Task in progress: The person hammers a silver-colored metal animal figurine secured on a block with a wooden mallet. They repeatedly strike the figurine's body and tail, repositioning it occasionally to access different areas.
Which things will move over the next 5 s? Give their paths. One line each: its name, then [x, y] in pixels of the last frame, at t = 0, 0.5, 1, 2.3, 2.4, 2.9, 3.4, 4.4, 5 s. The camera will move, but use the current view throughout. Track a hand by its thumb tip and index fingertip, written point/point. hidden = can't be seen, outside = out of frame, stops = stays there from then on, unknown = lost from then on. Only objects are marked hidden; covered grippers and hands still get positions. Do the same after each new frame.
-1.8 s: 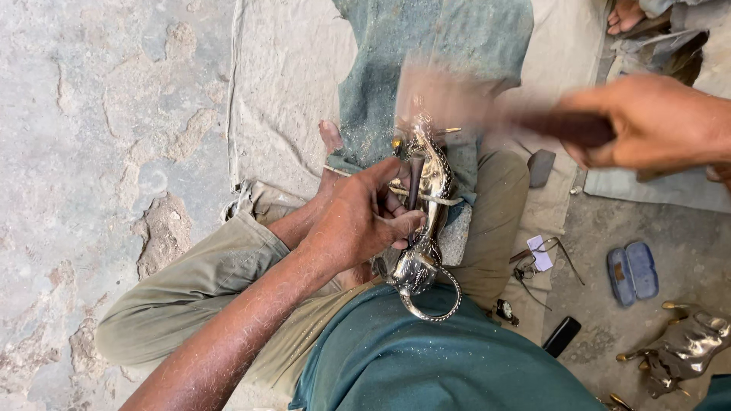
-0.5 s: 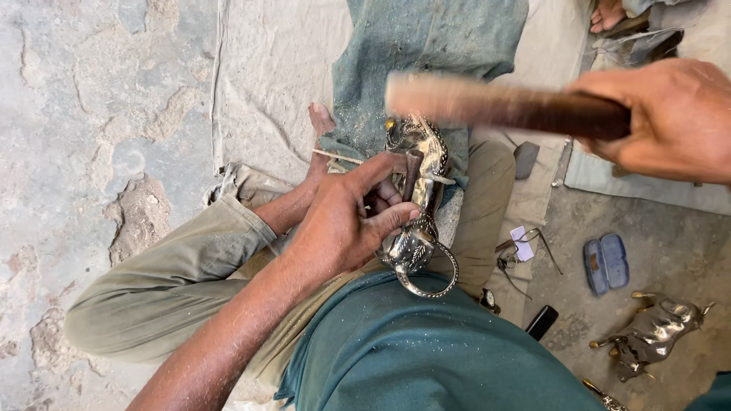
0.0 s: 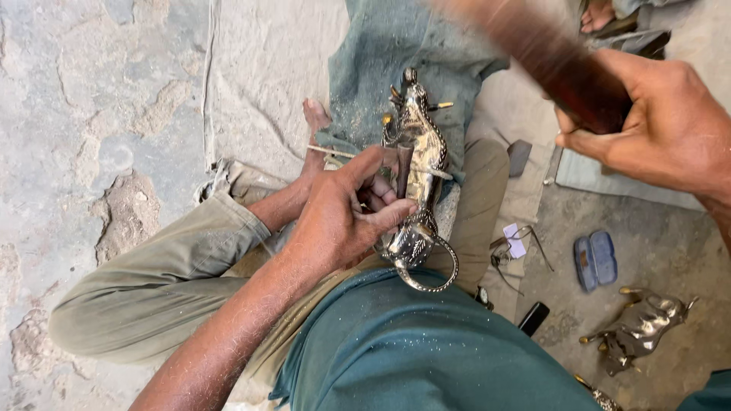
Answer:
wooden mallet stick: [548, 57] [541, 61] [505, 118] [618, 75] [518, 137] [514, 158] [529, 143] [508, 123] [470, 264]
small steel chisel: [403, 174] [400, 173] [401, 176] [403, 197] [404, 188] [400, 201] [398, 204] [377, 229] [354, 238]
left hand: [412, 208]/[408, 165] [408, 209]/[401, 168] [405, 211]/[399, 170] [407, 229]/[403, 184] [407, 227]/[405, 183] [405, 230]/[398, 186] [404, 233]/[399, 192] [384, 241]/[376, 221] [426, 250]/[425, 243]
right hand: [574, 136]/[565, 107] [583, 139]/[572, 112] [599, 156]/[568, 115] [608, 163]/[584, 112] [650, 174]/[600, 130] [621, 175]/[591, 129] [638, 193]/[590, 138] [629, 179]/[651, 149] [464, 235]/[471, 215]

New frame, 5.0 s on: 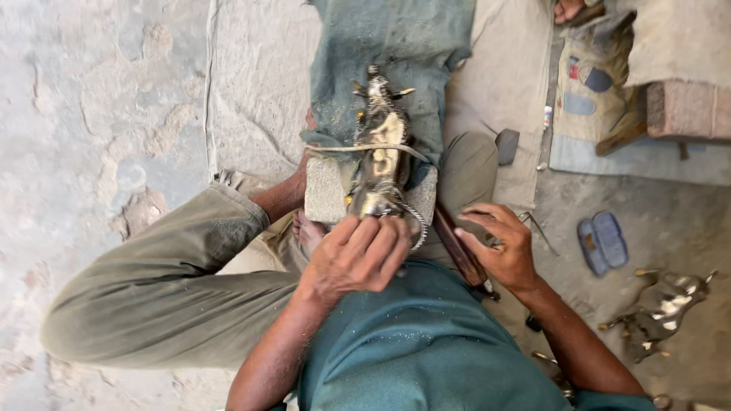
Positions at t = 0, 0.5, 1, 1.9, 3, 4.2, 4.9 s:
small steel chisel: [332, 217] [318, 227] [321, 250] [329, 260] hidden [362, 228] [390, 180]
shiny metal bull figurine: [383, 154] [355, 143] [356, 149] [357, 150] [410, 145] [422, 129] [442, 148]
thin rope loop: [377, 147] [371, 121] [374, 158] [374, 158] [374, 158] [405, 143] [499, 98]
blue-green cloth: [388, 51] [388, 51] [388, 51] [388, 51] hidden [374, 60] [374, 60]
left hand: [404, 226]/[401, 217] [328, 178]/[318, 188] [331, 204]/[322, 206] [351, 210]/[331, 204] [364, 231]/[370, 201] [379, 216]/[361, 201] [410, 186]/[412, 173]
right hand: [451, 218]/[455, 198] [405, 199]/[395, 188] [410, 247]/[412, 229] [408, 121]/[403, 98] unknown

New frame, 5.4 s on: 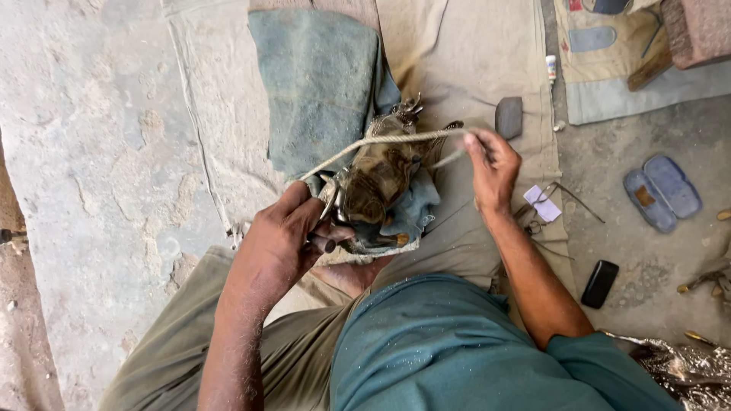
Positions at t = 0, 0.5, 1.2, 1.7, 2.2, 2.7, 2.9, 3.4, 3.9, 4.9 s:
wooden mallet stick: hidden hidden [484, 173] [511, 91] [464, 97] [431, 120] [428, 131] [439, 115] [476, 59] [421, 140]
small steel chisel: [322, 243] [245, 189] [310, 152] [364, 153] [359, 155] [360, 158] [364, 164] [359, 161] [357, 157] [357, 168]
shiny metal bull figurine: [383, 177] [369, 183] stops
thin rope loop: [383, 139] [363, 129] stops
left hand: [325, 241]/[319, 216] [283, 189]/[278, 177] [323, 171]/[322, 161] [358, 183]/[375, 149] [351, 189]/[368, 150] [353, 191]/[371, 152] [354, 192]/[369, 157] [349, 190]/[355, 156] [346, 186]/[352, 144] [340, 196]/[359, 161]
right hand: [455, 142]/[460, 133] [419, 164]/[412, 146] [459, 181]/[459, 163] [479, 184]/[488, 159] [482, 165]/[485, 141] [488, 159]/[485, 133] [488, 159]/[485, 134] [490, 161]/[485, 128] stops

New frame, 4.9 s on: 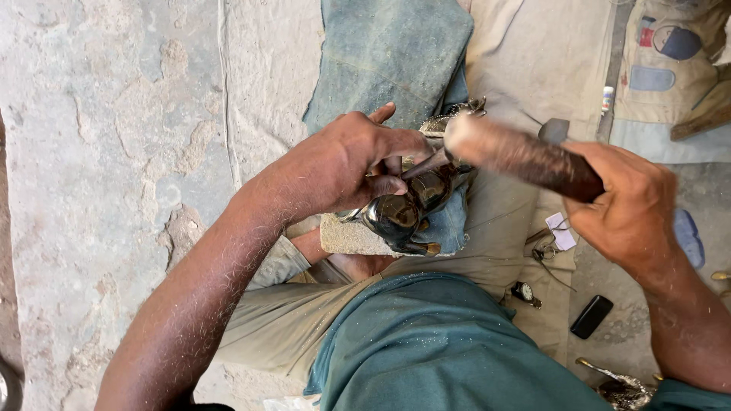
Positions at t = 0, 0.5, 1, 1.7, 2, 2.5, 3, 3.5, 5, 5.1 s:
wooden mallet stick: [528, 158] [514, 168] [508, 168] [639, 132] [643, 154] [576, 191] [491, 278] [491, 278] hidden hidden
small steel chisel: [425, 166] [422, 170] [413, 168] [408, 161] [404, 167] [288, 188] [341, 217] [350, 129] [413, 381] [421, 384]
shiny metal bull figurine: [423, 190] [423, 190] [423, 190] [423, 190] [423, 190] [423, 190] [423, 190] [423, 190] [419, 229] [439, 220]
blue-green cloth: [388, 66] [388, 66] [388, 66] [388, 66] [388, 66] [388, 66] [388, 66] [395, 56] [391, 88] [391, 88]
left hand: [398, 189]/[430, 158] [394, 190]/[432, 162] [387, 189]/[423, 160] [384, 188]/[406, 164] [380, 193]/[407, 170] [319, 212]/[303, 183] [355, 208]/[332, 193] [353, 137]/[369, 91] [434, 336]/[410, 343] [440, 345]/[413, 355]
right hand: [552, 186]/[558, 152] [558, 185]/[567, 152] [552, 197]/[554, 160] [562, 177]/[581, 144] [587, 169]/[607, 140] [534, 228]/[548, 204] [499, 219]/[501, 196] [488, 131]/[491, 123] [405, 113]/[415, 94] [462, 118]/[469, 121]

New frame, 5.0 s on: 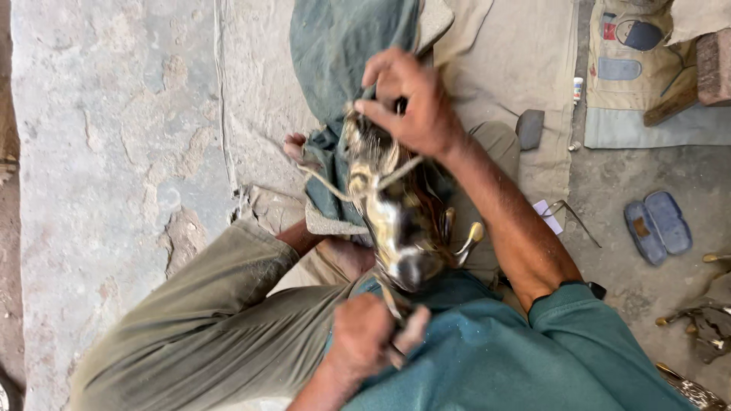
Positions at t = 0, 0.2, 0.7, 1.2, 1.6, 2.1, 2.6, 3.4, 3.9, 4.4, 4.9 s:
wooden mallet stick: hidden hidden hidden hidden hidden [426, 164] [509, 165] [482, 133] [513, 137] [545, 152] [490, 139]
small steel chisel: [395, 354] [405, 361] [380, 316] [350, 265] [353, 232] [362, 152] [411, 118] [417, 123] stops
shiny metal bull figurine: [394, 205] [413, 199] [404, 153] [344, 162] [340, 140] [341, 122] stops
left hand: [415, 311]/[392, 318] [424, 323]/[396, 333] [397, 280]/[375, 295] [391, 236]/[374, 251] [380, 206]/[371, 219] [366, 164]/[361, 154] [409, 141]/[415, 113] [410, 146]/[416, 117] [410, 146]/[422, 113] [409, 147]/[423, 109] [406, 150]/[414, 118]
right hand: [379, 104]/[386, 85] [431, 107]/[437, 107] [432, 73]/[445, 86] [381, 69]/[381, 71] [451, 135]/[452, 126] [424, 159]/[435, 139] [477, 176]/[488, 151] [518, 157]/[521, 141] [517, 158]/[520, 134] [516, 155]/[529, 139] [522, 161]/[523, 142]

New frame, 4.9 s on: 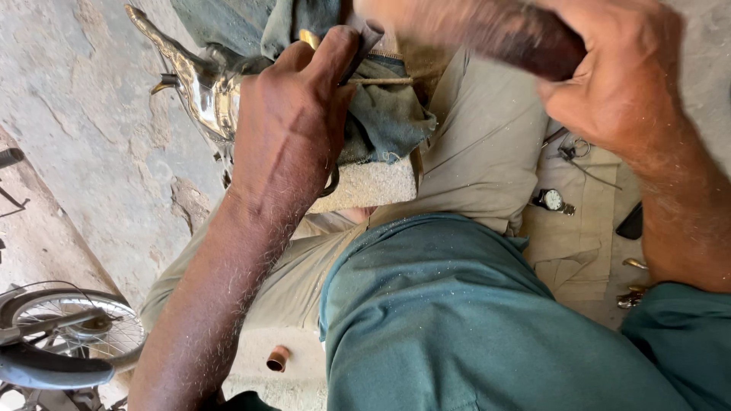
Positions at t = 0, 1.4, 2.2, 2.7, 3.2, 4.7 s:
wooden mallet stick: [491, 25] [575, 12] [553, 16] [475, 5] [507, 114] [540, 12]
small steel chisel: [362, 48] [347, 51] [338, 62] [346, 47] [284, 82] [332, 74]
left hand: [353, 90]/[348, 38] [346, 90]/[336, 35] [344, 94]/[341, 46] [340, 82]/[338, 30] [313, 118]/[291, 91] [335, 111]/[325, 63]
right hand: [542, 55]/[542, 26] [547, 49]/[534, 12] [512, 49]/[527, 20] [531, 72]/[535, 49] [490, 150]/[495, 107] [504, 64]/[499, 21]

